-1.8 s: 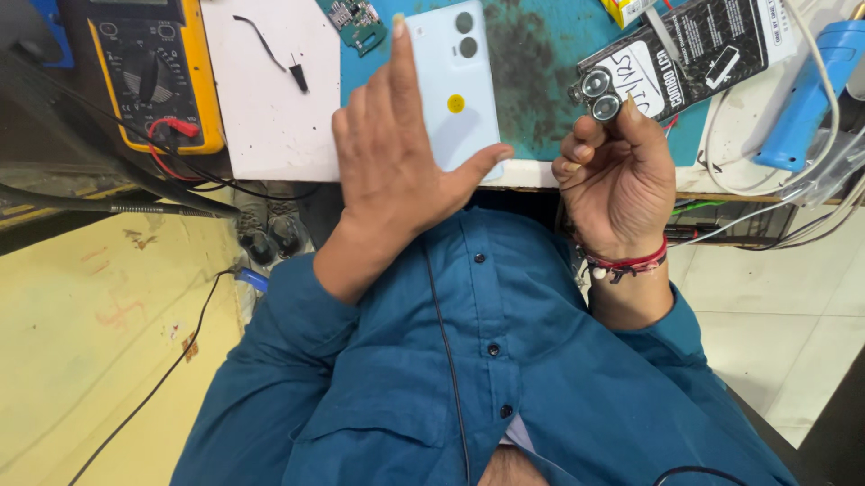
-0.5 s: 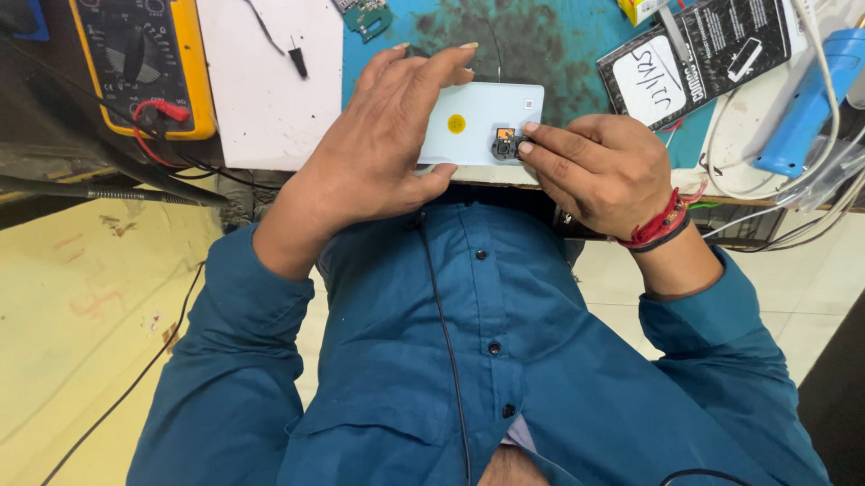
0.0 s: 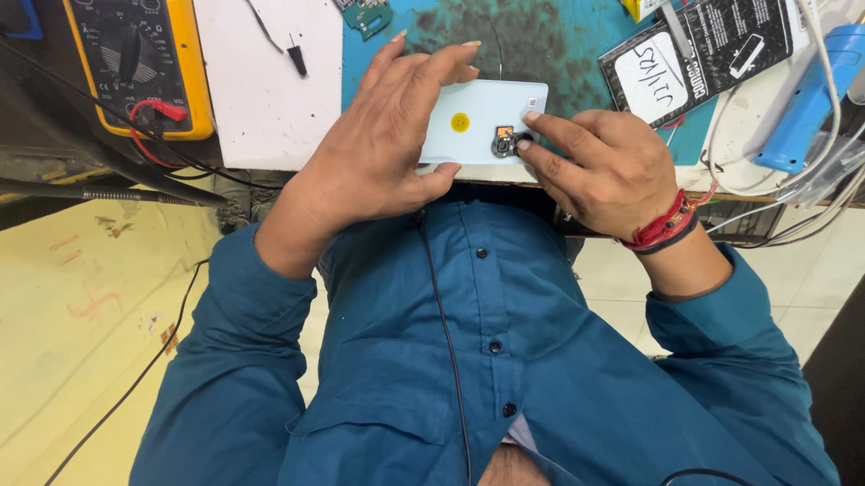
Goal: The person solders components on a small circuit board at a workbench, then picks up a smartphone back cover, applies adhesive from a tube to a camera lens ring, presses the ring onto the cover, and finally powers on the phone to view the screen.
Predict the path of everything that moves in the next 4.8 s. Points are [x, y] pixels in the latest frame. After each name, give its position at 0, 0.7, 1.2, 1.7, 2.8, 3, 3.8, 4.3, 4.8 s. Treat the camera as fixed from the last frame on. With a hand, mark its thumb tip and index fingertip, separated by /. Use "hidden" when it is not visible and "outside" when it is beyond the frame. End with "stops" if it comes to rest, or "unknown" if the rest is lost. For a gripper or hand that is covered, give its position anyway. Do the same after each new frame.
light blue phone back cover: [465, 123] [479, 129] [483, 139] [484, 141] [518, 122] [523, 115] [525, 175] [526, 179] [530, 170]
black camera lens ring: [512, 143] [529, 148] [528, 159] [524, 161] [581, 120] [587, 125] [553, 128] [548, 134] [552, 121]
left hand: [449, 165]/[471, 46] [459, 172]/[488, 55] [466, 180]/[489, 61] [470, 181]/[490, 65] [524, 173]/[553, 112] [537, 168]/[564, 121] [491, 158]/[537, 140] [485, 154]/[538, 144] [489, 146]/[541, 130]
right hand: [537, 161]/[524, 143] [541, 175]/[539, 153] [533, 189]/[528, 162] [540, 176]/[532, 161] [579, 124]/[566, 102] [612, 130]/[580, 103] [612, 92]/[560, 114] [606, 100]/[554, 111] [598, 108]/[563, 107]

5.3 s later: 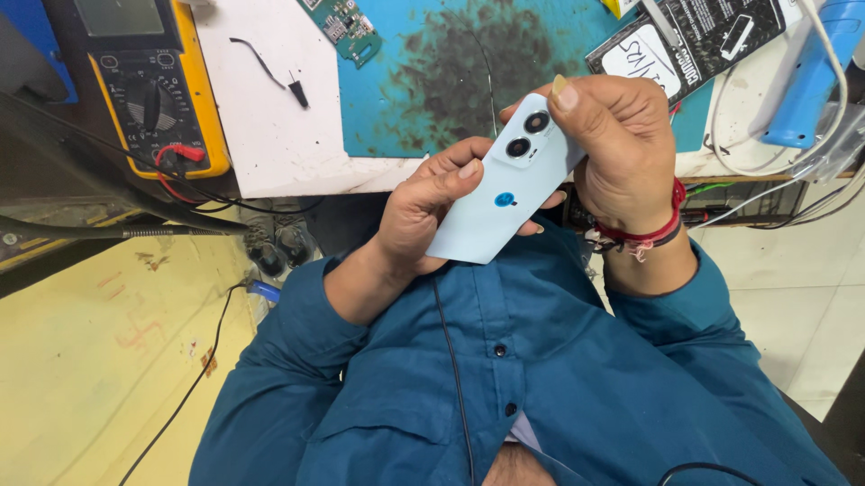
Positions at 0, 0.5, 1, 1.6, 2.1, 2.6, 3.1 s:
light blue phone back cover: [508, 181] [508, 180] [502, 120] [519, 124] [472, 158] [458, 156] [461, 151]
black camera lens ring: [527, 135] [527, 137] [535, 114] [553, 73] [490, 98] [472, 97] [464, 101]
left hand: [472, 161]/[515, 144] [468, 168]/[506, 156] [491, 175]/[494, 114] [498, 129]/[459, 24] [491, 117]/[511, 74] [476, 110]/[493, 67] [449, 107]/[442, 76]
right hand: [567, 90]/[529, 112] [591, 74]/[543, 102] [521, 197]/[523, 104] [545, 131]/[511, 107] [492, 165]/[478, 165] [476, 172]/[466, 164] [488, 176]/[482, 159]

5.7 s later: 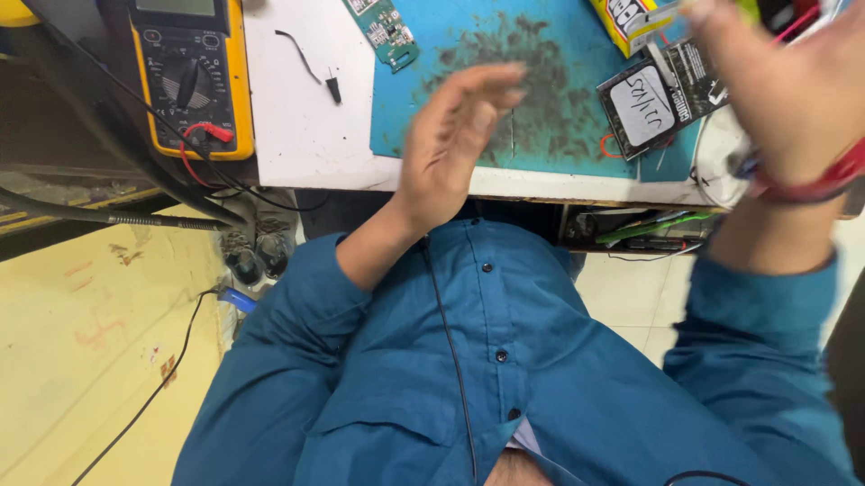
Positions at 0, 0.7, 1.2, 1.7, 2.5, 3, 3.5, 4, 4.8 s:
smartphone with rubber bands: [791, 16] [452, 61] [461, 71] [461, 70] [468, 70] [472, 74] [474, 74] stops
white charging cable: hidden [517, 190] [511, 185] [514, 191] [507, 203] [508, 209] [505, 205] hidden hidden
left hand: [477, 112]/[503, 73] [371, 23]/[492, 5] [372, 32]/[493, 17] [372, 23]/[494, 6] [384, 18]/[504, 15] [400, 21]/[486, 12] [400, 22]/[510, 23] [404, 21]/[509, 25] [409, 17]/[518, 16]
right hand: [662, 51]/outside [525, 160]/[551, 103] [490, 137]/[495, 136] [506, 135]/[500, 122] [536, 150]/[561, 132] [456, 171]/[486, 72] [481, 167]/[508, 96] [465, 170]/[501, 79] [478, 183]/[509, 103]

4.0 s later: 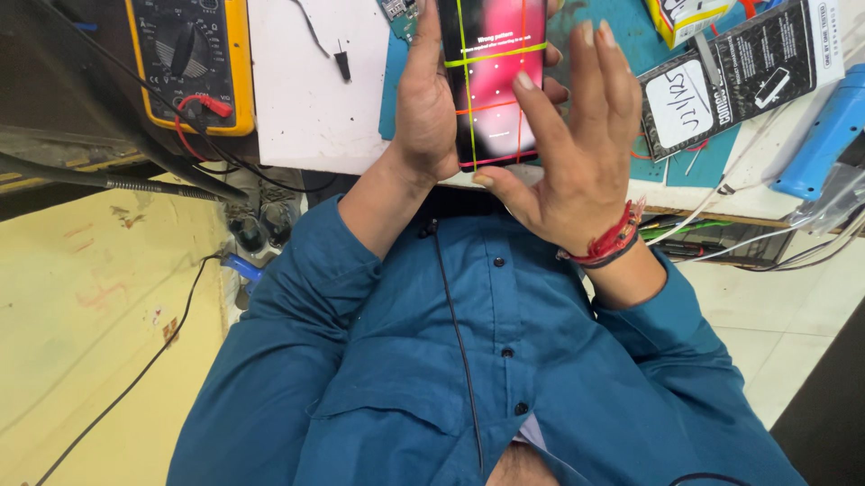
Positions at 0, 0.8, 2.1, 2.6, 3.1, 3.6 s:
left hand: [419, 2]/[536, 14] outside/[546, 4] outside/[541, 24] [367, 14]/[517, 11] [355, 30]/[521, 13] [361, 50]/[524, 18]
right hand: [474, 172]/[521, 76] [487, 185]/[528, 101] [561, 130]/[558, 100] [535, 146]/[516, 127] [511, 164]/[504, 134] [512, 143]/[509, 129]

